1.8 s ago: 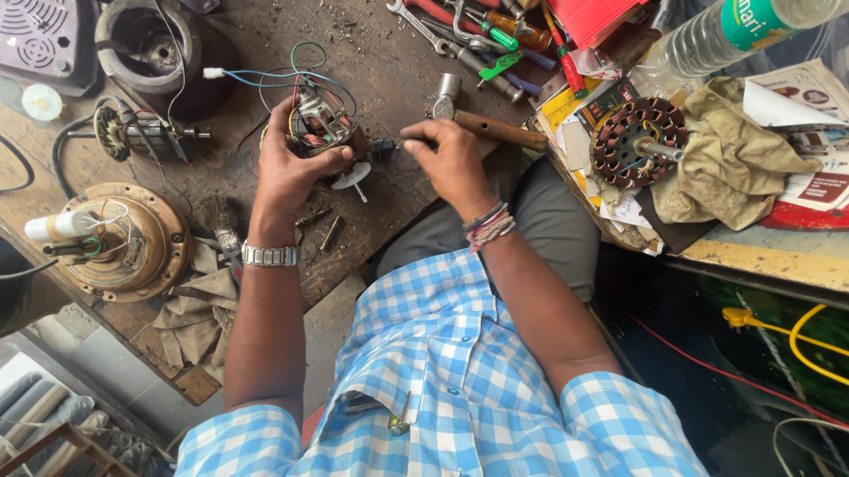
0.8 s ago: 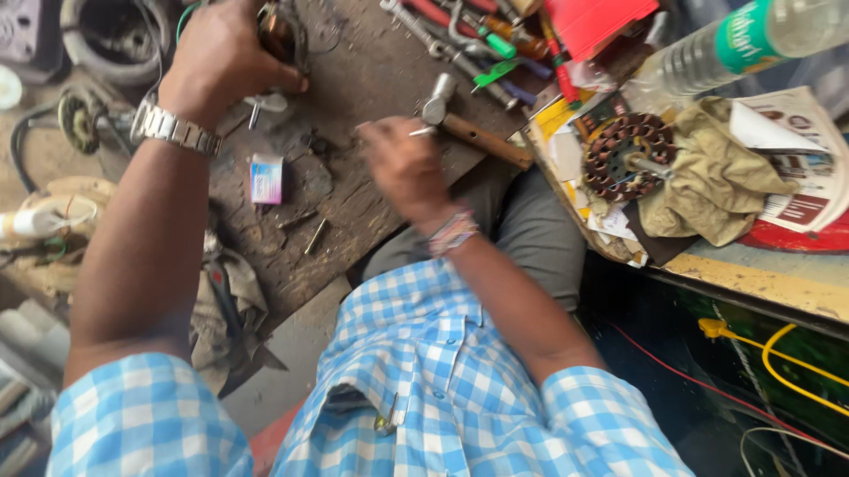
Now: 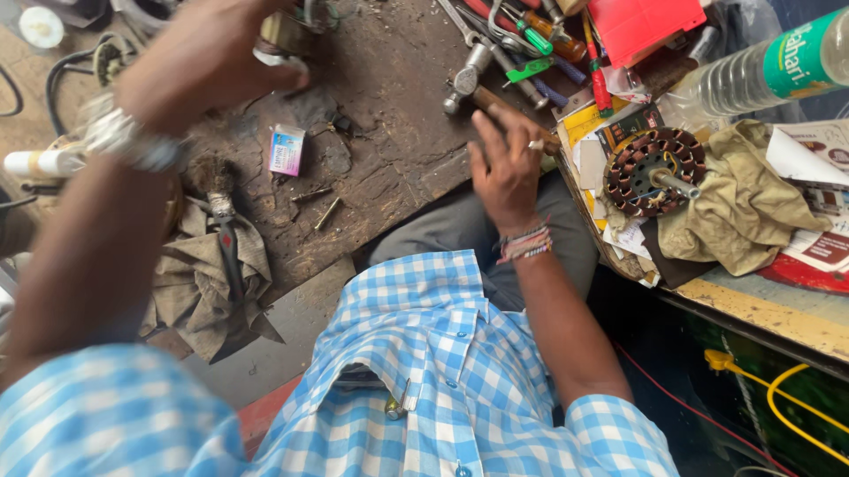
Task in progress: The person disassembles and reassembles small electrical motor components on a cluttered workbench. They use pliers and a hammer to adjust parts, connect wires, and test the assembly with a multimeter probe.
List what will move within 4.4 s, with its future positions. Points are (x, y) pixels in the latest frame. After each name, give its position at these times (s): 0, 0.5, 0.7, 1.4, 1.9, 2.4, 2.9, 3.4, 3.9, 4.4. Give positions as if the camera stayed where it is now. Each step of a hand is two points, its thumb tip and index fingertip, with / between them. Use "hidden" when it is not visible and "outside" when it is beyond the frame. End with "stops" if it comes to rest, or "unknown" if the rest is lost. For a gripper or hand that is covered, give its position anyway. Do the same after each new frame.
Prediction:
small electric motor with white coupler and wires: (285, 24) outside stops
wooden-handled ball-peen hammer: (491, 103) (491, 103) (491, 103) (491, 125) (709, 226) (720, 227) stops
round tan fan motor: (80, 192) (109, 190) (108, 190) (114, 190) (334, 152) (423, 120) (417, 116) stops
white cylindrical capacitor with wires: (36, 163) (34, 167) (34, 168) hidden hidden hidden (401, 90) (397, 84) (403, 77) (399, 78)
left hand: (304, 81)/(298, 4) (111, 236)/(109, 192) (118, 238)/(112, 202) (196, 180)/(178, 166) (285, 162)/(256, 158) (420, 100)/(376, 105) (385, 142)/(354, 95) (401, 123)/(389, 71) (397, 118)/(392, 61) (396, 120)/(386, 64)
right hand: (472, 148)/(477, 116) (448, 179)/(450, 155) (471, 162)/(479, 135) (494, 154)/(495, 121) (677, 245)/(723, 216) (527, 149)/(539, 118) (514, 63)/(524, 44) (491, 108)/(497, 96) (471, 139)/(472, 119) (468, 139)/(470, 119)

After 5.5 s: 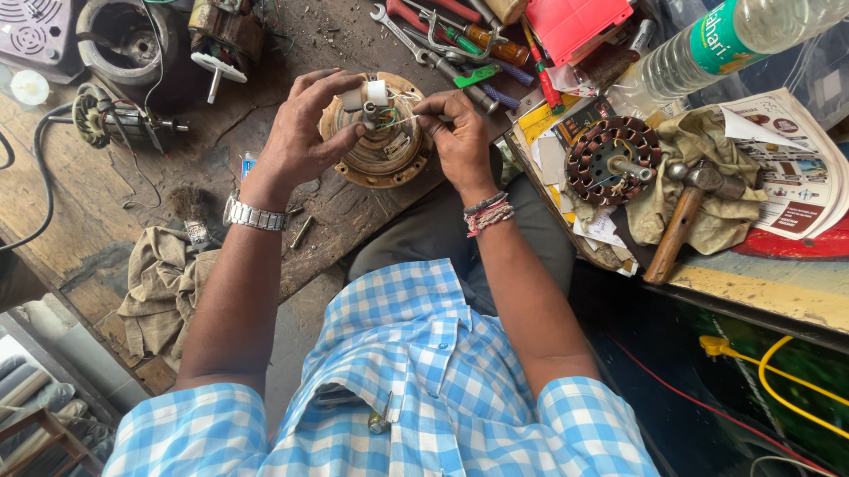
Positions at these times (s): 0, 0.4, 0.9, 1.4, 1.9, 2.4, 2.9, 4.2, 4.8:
round tan fan motor: (378, 130) (377, 128) (380, 131) (378, 130) (374, 132) (371, 132) (376, 133) (371, 134) (359, 130)
white cylindrical capacitor with wires: (367, 94) (368, 92) (367, 98) (360, 94) (358, 97) (354, 98) (360, 103) (481, 93) (459, 147)
left hand: (361, 133)/(360, 80) (363, 130)/(360, 79) (380, 130)/(368, 80) (375, 116)/(363, 76) (366, 126)/(357, 81) (361, 130)/(359, 85) (371, 129)/(360, 84) (365, 136)/(362, 84) (461, 93)/(467, 82)
right hand: (418, 118)/(418, 110) (420, 110)/(419, 104) (419, 113)/(418, 107) (417, 110)/(417, 105) (438, 105)/(439, 97) (424, 88)/(422, 83) (420, 79)/(424, 79) (513, 63)/(519, 58) (523, 71)/(530, 59)

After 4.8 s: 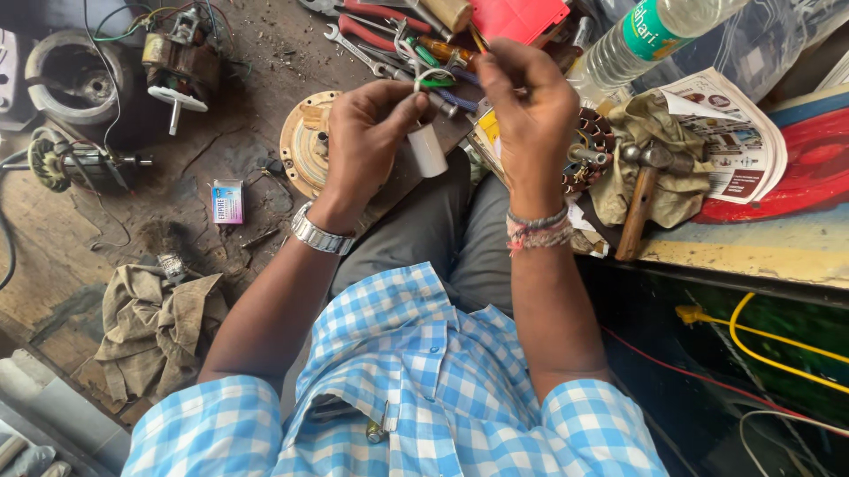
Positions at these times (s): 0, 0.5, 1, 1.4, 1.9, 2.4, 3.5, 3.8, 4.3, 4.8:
white cylindrical capacitor with wires: (427, 150) (434, 139) (442, 164) (470, 159) (475, 93) stops
black test probe with thin metal tip: hidden hidden hidden hidden hidden hidden hidden hidden (551, 330) (509, 287)
black test probe with tan taped tip: hidden hidden hidden hidden hidden hidden hidden hidden (549, 331) (503, 295)
left hand: (422, 99)/(427, 89) (400, 92)/(407, 90) (417, 115)/(426, 114) (248, 36)/(264, 33) (308, 179)/(304, 175) (431, 277)/(438, 267) (388, 273)/(393, 264) (381, 268)/(386, 258) (433, 316)/(435, 324) (534, 266)/(548, 268)
right hand: (478, 72)/(483, 60) (432, 165)/(452, 145) (425, 170)/(451, 141) (448, 163)/(473, 143) (519, 221)/(527, 211) (607, 375)/(607, 367) (585, 316)/(605, 317) (603, 324)/(641, 326) (574, 323)/(562, 318) (541, 455)/(531, 440)

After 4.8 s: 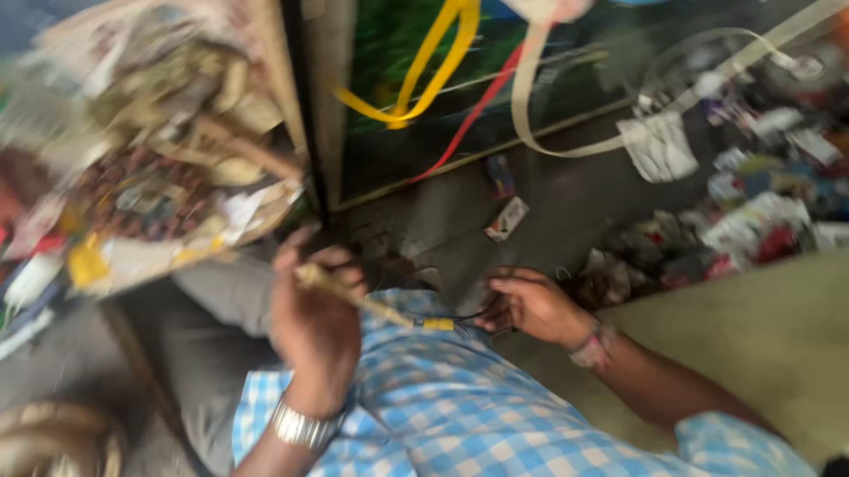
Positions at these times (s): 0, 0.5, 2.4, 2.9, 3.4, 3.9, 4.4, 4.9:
black test probe with thin metal tip: (318, 272) (103, 309) hidden (128, 348) outside (180, 430) (176, 431) (172, 434)
black test probe with tan taped tip: (325, 280) (108, 327) hidden (160, 318) (165, 148) (163, 293) (164, 295) (164, 315)
left hand: (278, 265)/(301, 235) (127, 312)/(118, 280) outside (176, 341)/(178, 319) outside (199, 434)/(211, 413) (195, 435)/(211, 413) (193, 439)/(210, 417)
right hand: (499, 277)/(485, 280) (521, 189)/(525, 184) unknown

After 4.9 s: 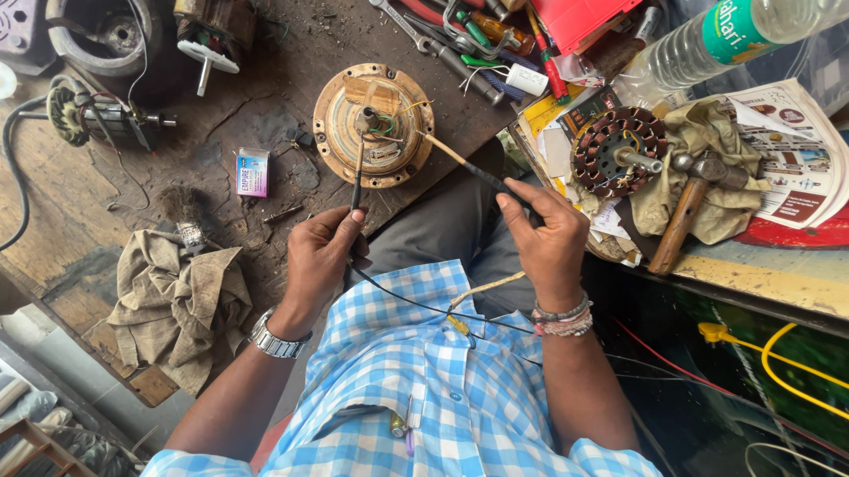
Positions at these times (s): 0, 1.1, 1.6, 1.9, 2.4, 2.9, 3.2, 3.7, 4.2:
black test probe with tan taped tip: (479, 172) (482, 158) (476, 158) (477, 157) (476, 158) (476, 161) (475, 162) (473, 162) (449, 190)
right hand: (504, 196)/(514, 180) (498, 186)/(509, 170) (491, 183)/(501, 168) (491, 182)/(501, 167) (490, 182)/(500, 169) (489, 183)/(500, 169) (487, 183)/(498, 170) (485, 184)/(496, 170) (477, 210)/(485, 195)

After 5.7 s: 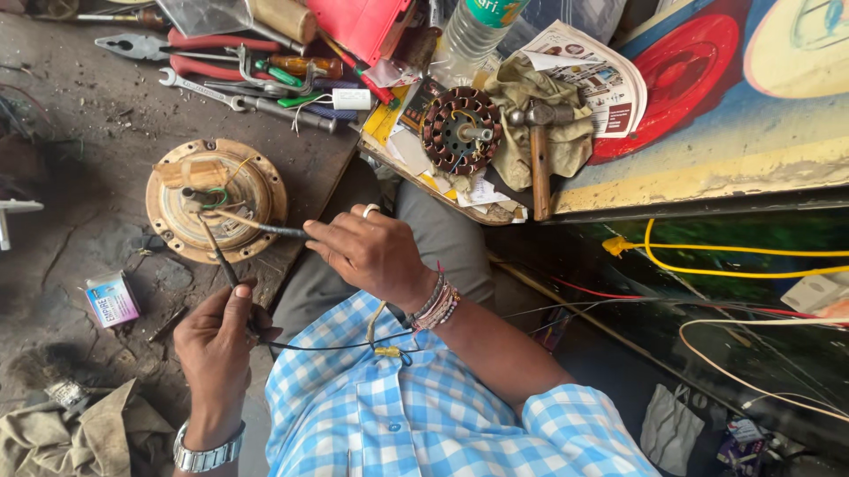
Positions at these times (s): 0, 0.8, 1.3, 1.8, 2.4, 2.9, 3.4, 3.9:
round tan fan motor: (215, 200) (215, 200) (215, 200) (215, 200) (215, 200) (215, 200) (228, 198) (237, 195)
black test probe with thin metal tip: (228, 269) (225, 268) (251, 264) (255, 262) (246, 265) (259, 262) (266, 259) (282, 252)
black test probe with tan taped tip: (276, 229) (275, 229) (302, 217) (338, 182) (331, 195) (333, 198) (315, 216) (344, 187)
left hand: (243, 288)/(256, 281) (242, 289)/(252, 282) (261, 283)/(277, 280) (269, 280)/(281, 275) (262, 285)/(275, 281) (271, 279)/(287, 279) (278, 276)/(292, 276) (297, 269)/(310, 274)
right hand: (313, 245)/(311, 221) (311, 247)/(307, 223) (338, 230)/(338, 213) (361, 201)/(364, 185) (351, 210)/(354, 195) (359, 213)/(361, 197) (345, 226)/(345, 211) (374, 208)/(375, 190)

